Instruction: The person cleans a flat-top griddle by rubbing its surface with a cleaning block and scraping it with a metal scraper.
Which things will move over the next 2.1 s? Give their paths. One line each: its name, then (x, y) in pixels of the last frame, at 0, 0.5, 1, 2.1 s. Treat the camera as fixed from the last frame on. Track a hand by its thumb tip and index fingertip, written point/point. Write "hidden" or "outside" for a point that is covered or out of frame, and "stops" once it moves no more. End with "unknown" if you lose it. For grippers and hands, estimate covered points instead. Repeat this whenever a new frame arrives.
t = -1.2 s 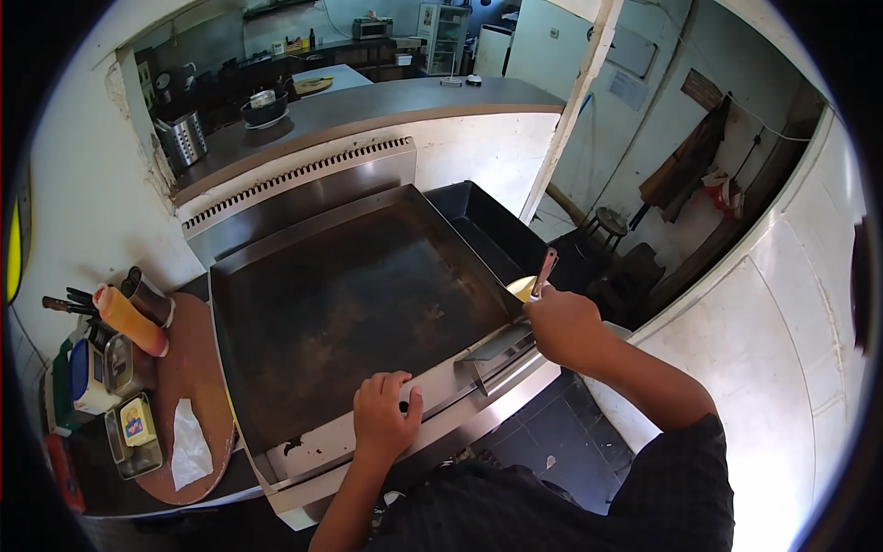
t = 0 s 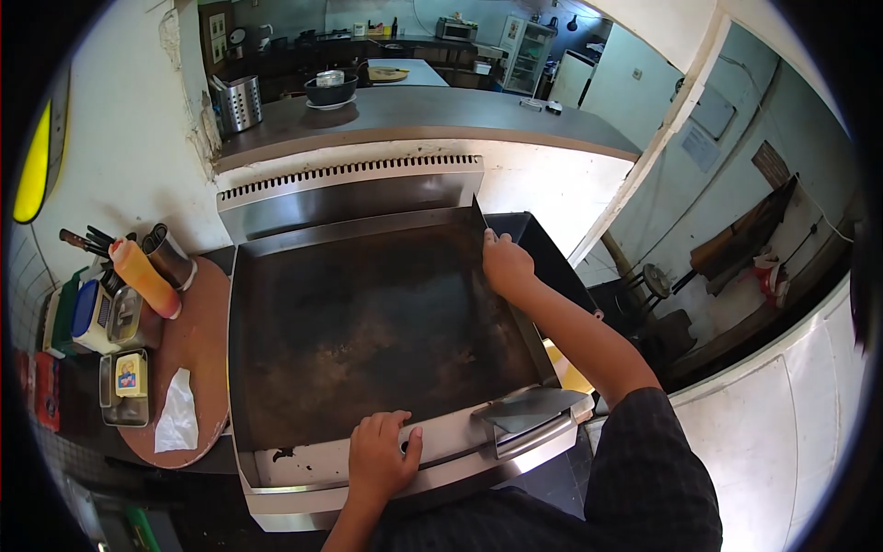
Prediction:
metal scraper: (481, 218) (480, 226) hidden (390, 231)
left hand: (416, 435)/(406, 418) (417, 435)/(408, 419) (419, 438)/(409, 421) (388, 450)/(383, 445)

